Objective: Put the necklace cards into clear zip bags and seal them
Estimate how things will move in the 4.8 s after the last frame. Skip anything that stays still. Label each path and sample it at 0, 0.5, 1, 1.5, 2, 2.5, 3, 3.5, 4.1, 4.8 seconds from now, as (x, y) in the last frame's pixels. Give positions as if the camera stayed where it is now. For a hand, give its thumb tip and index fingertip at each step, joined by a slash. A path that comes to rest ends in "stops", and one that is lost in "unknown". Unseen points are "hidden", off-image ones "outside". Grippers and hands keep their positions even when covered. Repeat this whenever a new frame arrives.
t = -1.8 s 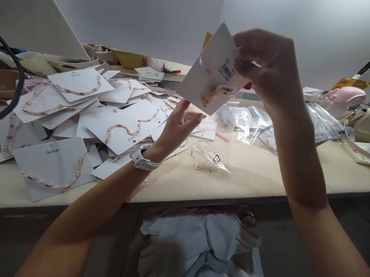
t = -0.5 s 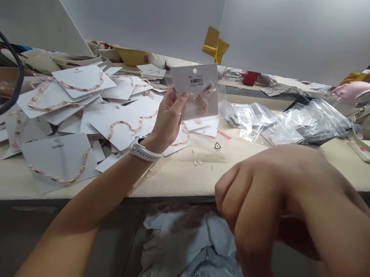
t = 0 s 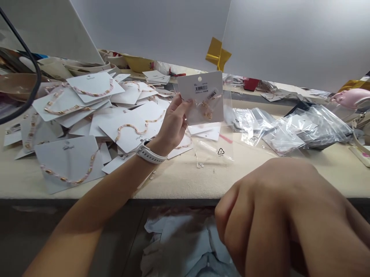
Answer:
white necklace card: (201, 98) (204, 96) (205, 99) (204, 136) (220, 138) (221, 162) (220, 165) (220, 168) stops
small clear plastic bag: (210, 128) (211, 134) (210, 131) (206, 120) (218, 101) (222, 139) (220, 146) (221, 154) stops
left hand: (196, 100)/(197, 87) (194, 100)/(198, 93) (197, 98)/(200, 91) (200, 102)/(205, 79) (217, 126)/(199, 83) (222, 133)/(228, 119) (218, 127)/(222, 122) (219, 126)/(220, 117) (222, 130)/(225, 138) (220, 132)/(224, 132)

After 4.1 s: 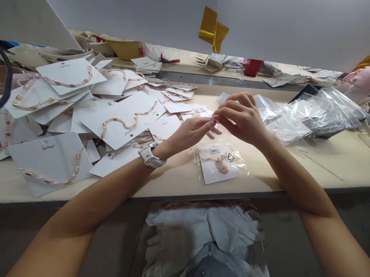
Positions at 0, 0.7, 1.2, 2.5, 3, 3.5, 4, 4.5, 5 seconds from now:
white necklace card: (219, 164) (219, 163) (219, 165) (210, 156) (211, 156) (212, 152) (214, 148) stops
small clear plastic bag: (220, 148) (220, 148) (220, 149) (208, 135) (210, 133) (212, 128) (213, 123) (217, 122) (215, 128)
left hand: (219, 121)/(223, 130) (217, 123)/(222, 123) (215, 125)/(224, 123) (196, 104)/(193, 101) (196, 104)/(190, 98) (203, 112)/(209, 104) (204, 112)/(206, 104) (207, 120)/(209, 117) (205, 111)/(205, 119)
right hand: (216, 115)/(213, 119) (220, 110)/(220, 109) (217, 114)/(216, 118) (275, 90)/(275, 91) (252, 105)/(253, 112) (240, 104)/(235, 99) (223, 119)/(214, 120) (234, 117)/(223, 120) (232, 106)/(224, 113)

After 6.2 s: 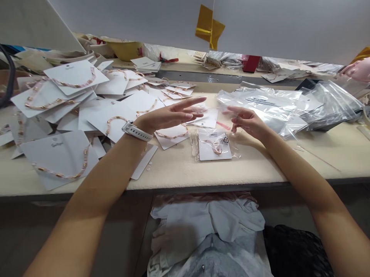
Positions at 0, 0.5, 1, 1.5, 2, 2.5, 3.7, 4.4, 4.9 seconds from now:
small clear plastic bag: (214, 135) (216, 140) (216, 140) (217, 140) (216, 140) (218, 139) stops
left hand: (193, 119)/(206, 101) (195, 134)/(209, 118) (205, 126)/(208, 120) (203, 125)/(194, 115) (209, 134)/(202, 137) (209, 126)/(206, 130) (210, 135)/(202, 134) stops
right hand: (231, 121)/(224, 109) (234, 127)/(229, 124) (234, 131)/(230, 133) (237, 121)/(230, 109) (232, 130)/(233, 136) (236, 125)/(239, 126) (261, 150)/(259, 153) unknown

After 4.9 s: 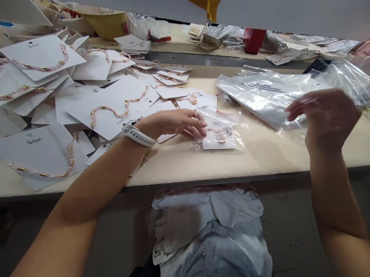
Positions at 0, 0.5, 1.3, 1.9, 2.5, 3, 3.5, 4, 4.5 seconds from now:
left hand: (211, 127)/(202, 126) (211, 126)/(200, 127) (210, 126)/(201, 125) (207, 133)/(200, 128) (207, 129)/(204, 123) (210, 135)/(204, 131) (207, 137)/(201, 132) (209, 142)/(199, 135) (218, 124)/(213, 113)
right hand: (290, 103)/(279, 102) (286, 45)/(277, 52) (235, 118)/(234, 139) (233, 130)/(241, 136) (239, 124)/(241, 119) (239, 130)/(236, 121) (236, 134)/(239, 124) (232, 138)/(240, 127) (237, 108)/(237, 121)

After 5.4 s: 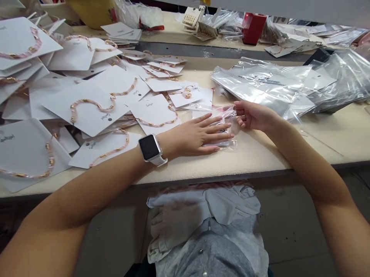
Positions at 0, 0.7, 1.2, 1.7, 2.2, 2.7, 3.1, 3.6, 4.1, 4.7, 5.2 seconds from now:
stack of large clear bags: (261, 87) (261, 87) (261, 87) (259, 87) (250, 91) (239, 79) (233, 77) (231, 76) (239, 78) (244, 70) (244, 70)
large clear printed bag: hidden hidden hidden hidden hidden hidden hidden hidden (248, 52) (257, 20) (239, 3)
left hand: (216, 148)/(231, 137) (209, 132)/(213, 114) (209, 129)/(222, 116) (215, 141)/(217, 137) (213, 148)/(218, 138) (214, 143)/(217, 139) (213, 142)/(216, 139) (213, 142)/(216, 139) (215, 145)/(218, 138) (197, 96)/(161, 40) (148, 57)/(163, 60)
right hand: (231, 105)/(230, 109) (217, 128)/(209, 111) (241, 99)/(249, 81) (249, 101)/(254, 90) (243, 101)/(241, 104) (234, 79)/(229, 84) (246, 89)/(251, 79) (255, 76)/(251, 77) (293, 30)/(283, 33) (319, 11)/outside outside

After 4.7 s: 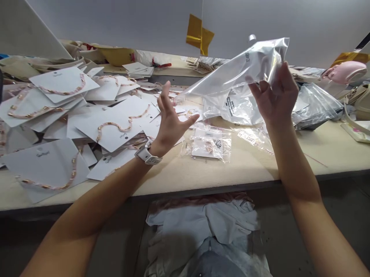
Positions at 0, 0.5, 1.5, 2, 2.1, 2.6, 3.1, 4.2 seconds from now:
large clear printed bag: (240, 71) (226, 64) (227, 90) (216, 92) (216, 92) (247, 131) (248, 134) (206, 90)
left hand: (199, 119)/(174, 83) (164, 93)/(173, 93) (174, 87)/(167, 92) (163, 78)/(158, 91) (169, 81)/(161, 91) (208, 157)/(213, 166) (223, 160)/(229, 149) (200, 114)/(177, 106)
right hand: (279, 66)/(283, 57) (292, 65)/(291, 43) (292, 60)/(286, 75) (271, 72)/(268, 77) (272, 70)/(269, 75) (289, 76)/(296, 83) (282, 81)/(284, 83) (218, 121)/(192, 121)

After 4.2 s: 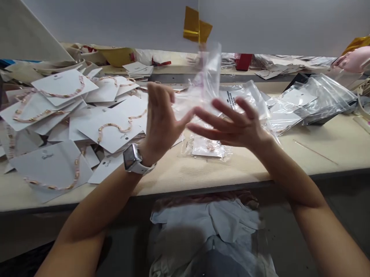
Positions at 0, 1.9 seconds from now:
large clear printed bag: (203, 86) (214, 109)
left hand: (199, 112)/(174, 104) (218, 147)/(229, 158)
right hand: (218, 118)/(189, 119) (194, 126)/(187, 115)

